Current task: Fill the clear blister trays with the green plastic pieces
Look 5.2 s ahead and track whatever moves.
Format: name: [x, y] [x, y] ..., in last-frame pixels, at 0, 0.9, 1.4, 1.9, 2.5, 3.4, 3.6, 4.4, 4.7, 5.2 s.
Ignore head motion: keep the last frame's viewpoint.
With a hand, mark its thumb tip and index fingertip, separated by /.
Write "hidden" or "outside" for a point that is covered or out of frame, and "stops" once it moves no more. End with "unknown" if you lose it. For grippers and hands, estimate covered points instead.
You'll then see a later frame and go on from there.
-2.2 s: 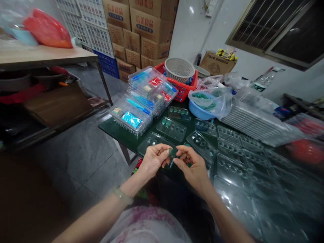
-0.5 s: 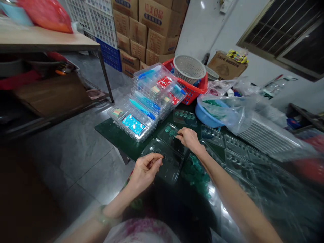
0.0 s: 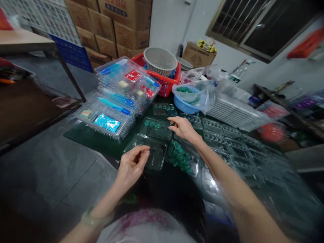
small green plastic piece: hidden [193, 153] [174, 158] [165, 161] [163, 165] [165, 154] [166, 132] [163, 126] stops
left hand: [149, 154]/[150, 149] [190, 158]/[189, 151] [173, 162]/[172, 160] [165, 167]/[163, 162] [165, 167]/[170, 160] [164, 150]/[162, 154] [158, 143]/[157, 141] [155, 152]/[154, 150] [173, 160]/[175, 159] [178, 154]/[178, 150]
right hand: [170, 128]/[168, 120] [196, 155]/[194, 155] [177, 158]/[174, 161] [168, 162]/[169, 164] [168, 165]/[167, 167] [169, 159]/[166, 155] [167, 133]/[168, 128] [172, 128]/[170, 120] [185, 151]/[177, 146] [186, 147]/[181, 143]

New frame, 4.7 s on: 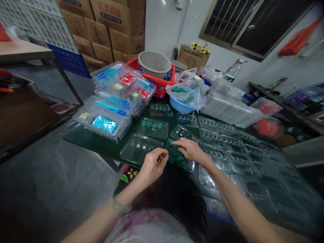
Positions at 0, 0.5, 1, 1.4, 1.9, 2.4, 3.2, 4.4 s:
small green plastic piece: hidden [178, 143] [162, 150] [161, 154] [158, 160] [153, 158] [155, 156] [161, 126]
left hand: [168, 156]/[171, 156] [173, 151]/[173, 146] [162, 153]/[162, 152] [158, 154]/[162, 156] [155, 163]/[159, 159] [154, 158]/[158, 158] [154, 155]/[156, 155] [159, 126]/[162, 126]
right hand: [181, 148]/[173, 144] [181, 144]/[177, 141] [165, 151]/[159, 148] [164, 152]/[158, 151] [162, 163]/[157, 157] [159, 162]/[158, 155] [160, 158]/[157, 154] [165, 128]/[163, 127]

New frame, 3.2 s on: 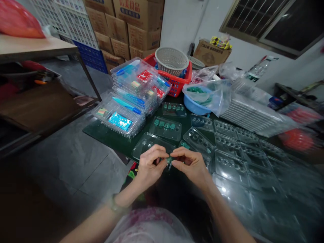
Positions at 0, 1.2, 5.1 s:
small green plastic piece: [169, 160] [174, 126] hidden
left hand: [168, 159]/[170, 159] [171, 127]/[175, 126] unknown
right hand: [173, 163]/[171, 158] [177, 129]/[175, 127] unknown

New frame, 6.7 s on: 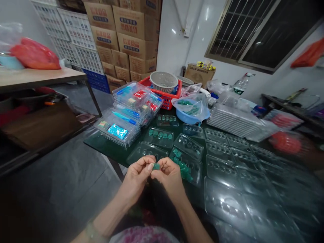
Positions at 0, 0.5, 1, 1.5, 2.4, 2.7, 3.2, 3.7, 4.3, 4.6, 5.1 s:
small green plastic piece: [156, 167] [159, 166] [156, 172] [153, 172] [141, 148] stops
small green plastic piece: hidden hidden hidden hidden hidden hidden hidden hidden [178, 152] [160, 171] [143, 174]
left hand: [154, 164]/[155, 165] [158, 162]/[160, 161] [156, 169]/[158, 170] [150, 168]/[150, 173] [129, 170]/[132, 164] [133, 172]/[138, 166] [134, 170]/[137, 163] [156, 171]/[159, 166] [169, 161]/[172, 151] [157, 175]/[163, 168] [145, 176]/[144, 174]
right hand: [153, 171]/[158, 169] [159, 171]/[157, 169] [156, 176]/[159, 178] [158, 173]/[162, 171] [143, 148]/[144, 146] [140, 150]/[141, 149] [151, 146]/[152, 139] [183, 154]/[178, 152] [181, 153]/[179, 154] [163, 166]/[162, 167] [147, 174]/[148, 171]

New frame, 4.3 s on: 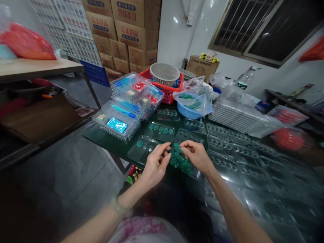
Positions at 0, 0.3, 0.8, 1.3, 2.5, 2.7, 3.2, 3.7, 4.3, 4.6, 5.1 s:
small green plastic piece: [179, 147] [161, 166] [145, 169] [141, 168] [144, 145] stops
small green plastic piece: hidden hidden hidden hidden hidden hidden hidden [177, 142] [159, 157] [157, 160] [157, 161]
left hand: [169, 156]/[172, 146] [157, 170]/[164, 163] [145, 170]/[144, 169] [139, 166]/[140, 171] [142, 168]/[146, 165] [142, 169]/[147, 166] [149, 164]/[153, 159] [162, 156]/[164, 152] [159, 158]/[158, 154] [155, 162]/[159, 159] [156, 163]/[157, 158]
right hand: [182, 148]/[180, 149] [163, 161]/[162, 162] [147, 169]/[147, 166] [145, 165]/[145, 165] [145, 147]/[147, 145] [143, 148]/[145, 148] [180, 143]/[177, 140] [178, 144]/[176, 140] [162, 157]/[159, 154] [160, 161]/[158, 158] [160, 162]/[157, 157]

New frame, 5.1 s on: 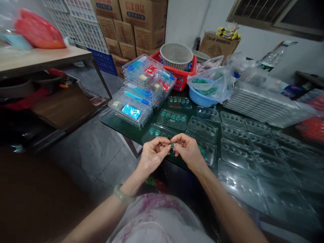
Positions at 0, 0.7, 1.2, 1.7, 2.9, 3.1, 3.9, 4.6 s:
small green plastic piece: [172, 145] [168, 145] [166, 147] [165, 146] [160, 152] [161, 144] [160, 149] [162, 153]
left hand: [172, 147]/[172, 143] [165, 146]/[167, 142] [168, 146]/[166, 144] [163, 145]/[165, 146] [135, 132]/[136, 140] [135, 134]/[137, 146] [158, 148]/[160, 151] [159, 151]/[160, 153]
right hand: [175, 146]/[172, 142] [169, 148]/[166, 143] [171, 150]/[167, 146] [168, 149]/[165, 144] [162, 151]/[162, 149] [164, 147]/[164, 141] [160, 154]/[160, 146] [166, 153]/[169, 156]

